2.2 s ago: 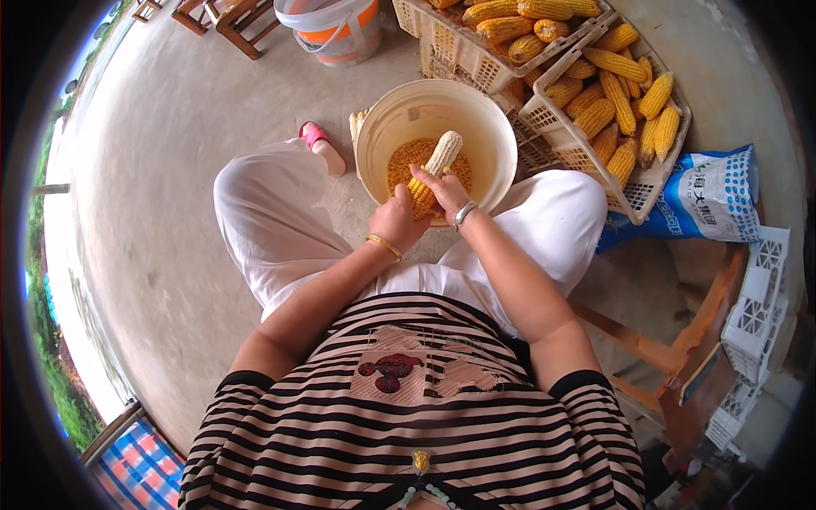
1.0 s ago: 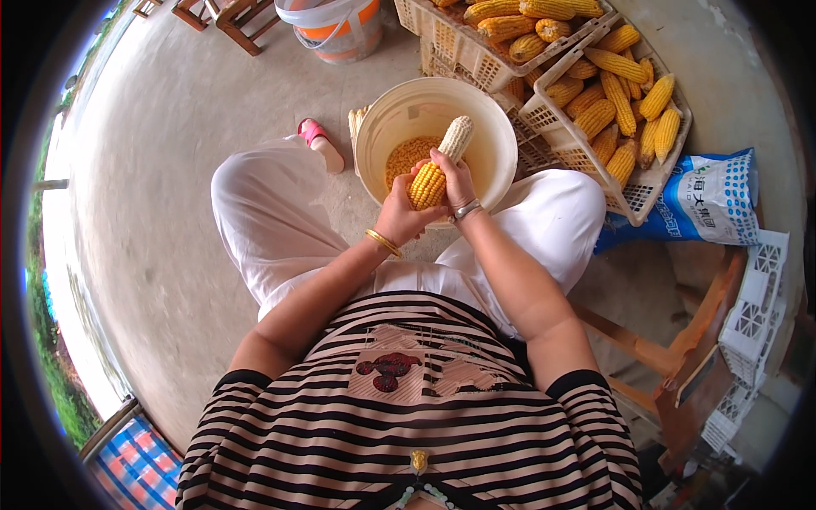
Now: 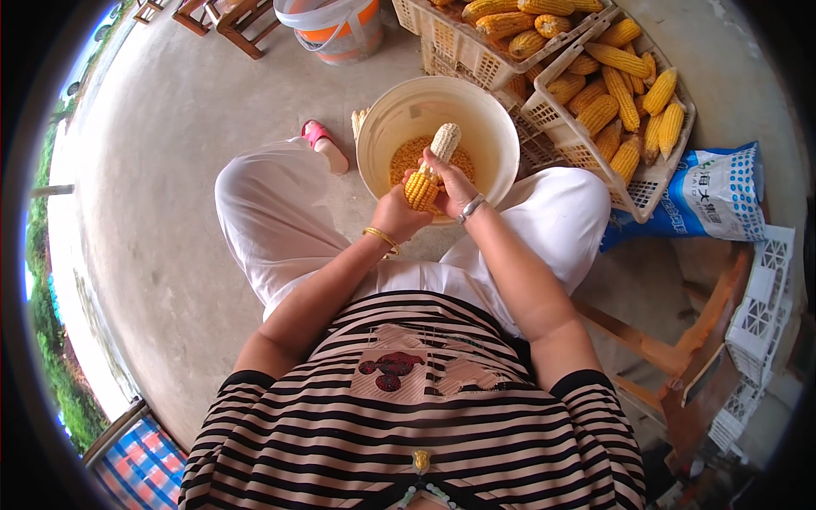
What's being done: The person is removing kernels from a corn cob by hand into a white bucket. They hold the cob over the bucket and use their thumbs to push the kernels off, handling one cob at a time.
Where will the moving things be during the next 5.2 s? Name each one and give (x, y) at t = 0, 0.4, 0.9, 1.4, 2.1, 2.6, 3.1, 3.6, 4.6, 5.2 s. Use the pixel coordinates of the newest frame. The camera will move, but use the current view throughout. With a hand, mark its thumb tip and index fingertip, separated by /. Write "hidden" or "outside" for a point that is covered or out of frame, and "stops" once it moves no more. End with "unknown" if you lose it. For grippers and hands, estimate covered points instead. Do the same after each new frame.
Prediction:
partly shelled corn cob: (432, 167) (436, 167) (436, 167) (435, 164) (430, 157) (425, 155) (433, 161) (442, 156) (447, 159) (450, 161)
right hand: (425, 153)/(416, 164) (422, 158)/(419, 166) (418, 163)/(417, 172) (421, 162)/(417, 168) (409, 153)/(417, 161) (398, 154)/(407, 147) (412, 147)/(417, 155) (419, 150)/(423, 164) (430, 148)/(428, 156) (431, 154)/(434, 159)

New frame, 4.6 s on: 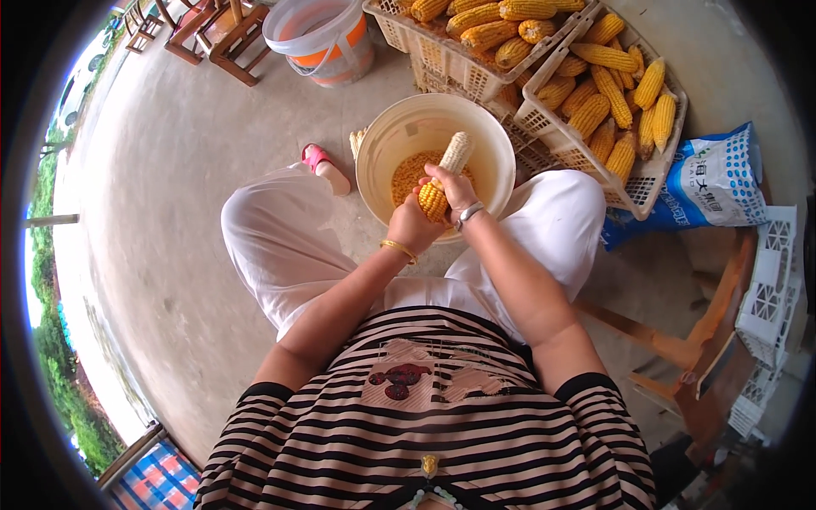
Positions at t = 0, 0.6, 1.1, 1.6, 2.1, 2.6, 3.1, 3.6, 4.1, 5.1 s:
partly shelled corn cob: (445, 175) (448, 177) (443, 177) (453, 162) (442, 167) (444, 167) (447, 168) (452, 164) (436, 160) (440, 169)
left hand: (439, 220)/(423, 203) (433, 224)/(417, 207) (428, 222)/(414, 203) (450, 210)/(432, 197) (448, 216)/(435, 219) (439, 216)/(421, 207) (437, 215)/(415, 204) (439, 215)/(416, 199) (440, 212)/(430, 216) (434, 217)/(417, 205)
right hand: (427, 166)/(426, 174) (429, 171)/(432, 176) (426, 175)/(428, 178) (441, 153)/(435, 163) (423, 169)/(430, 166) (424, 165)/(435, 161) (432, 157)/(434, 161) (433, 158)/(433, 164) (426, 166)/(423, 160) (414, 177)/(423, 170)

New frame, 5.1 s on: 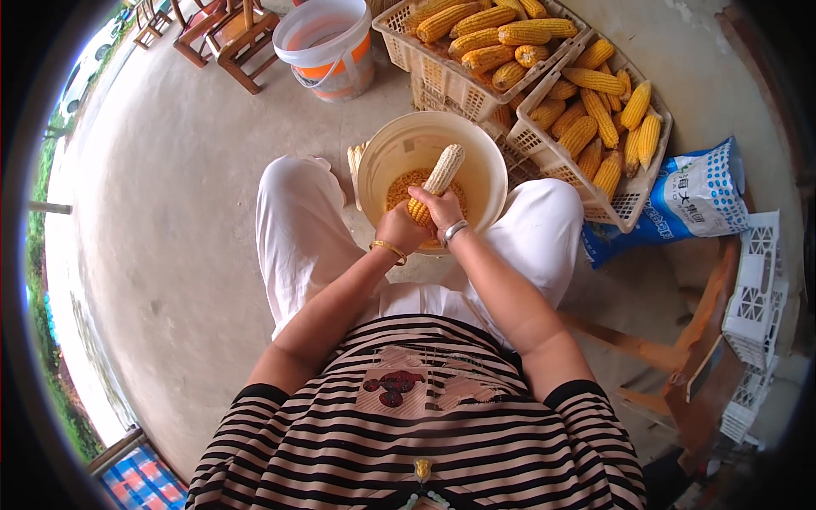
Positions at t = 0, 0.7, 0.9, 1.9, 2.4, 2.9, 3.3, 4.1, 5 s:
partly shelled corn cob: (436, 184) (454, 172) (441, 166) (452, 184) (450, 176) (435, 173) (443, 176) (439, 168) (438, 171)
left hand: (429, 229)/(412, 218) (447, 223)/(438, 208) (445, 218)/(439, 213) (440, 223)/(424, 209) (448, 219)/(437, 206) (447, 220)/(441, 218) (447, 225)/(443, 218) (444, 218)/(438, 210) (443, 222)/(440, 219)
right hand: (412, 190)/(419, 184) (442, 164)/(435, 178) (437, 163)/(428, 170) (426, 187)/(441, 181) (434, 180)/(436, 170) (428, 177)/(430, 173) (422, 188)/(430, 183) (434, 167)/(426, 169) (439, 167)/(426, 173)

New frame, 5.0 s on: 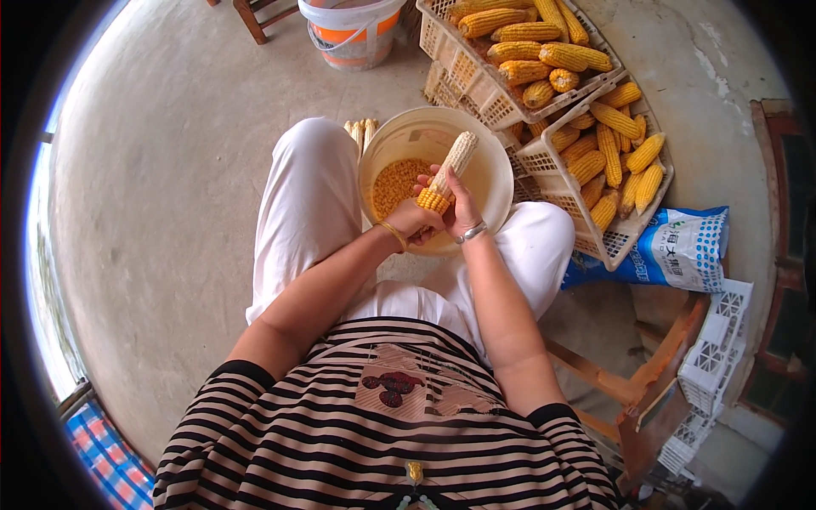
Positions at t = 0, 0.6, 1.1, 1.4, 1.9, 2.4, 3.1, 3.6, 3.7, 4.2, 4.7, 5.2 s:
left hand: (441, 226)/(437, 222) (445, 223)/(438, 216) (441, 228)/(435, 226) (438, 224)/(433, 214) (442, 236)/(425, 229) (428, 227)/(421, 221) (413, 213)/(408, 200) (436, 230)/(435, 222) (436, 230)/(432, 224) (442, 227)/(434, 221) (459, 221)/(456, 204) (456, 209)/(447, 195)
right hand: (451, 170)/(433, 171) (435, 179)/(428, 173) (433, 181)/(431, 177) (439, 173)/(433, 174) (436, 185)/(430, 180) (421, 183)/(414, 182) (400, 180)/(430, 168) (428, 183)/(427, 175) (434, 178)/(428, 170) (431, 180)/(424, 182) (431, 186)/(435, 186) (444, 174)/(441, 181)

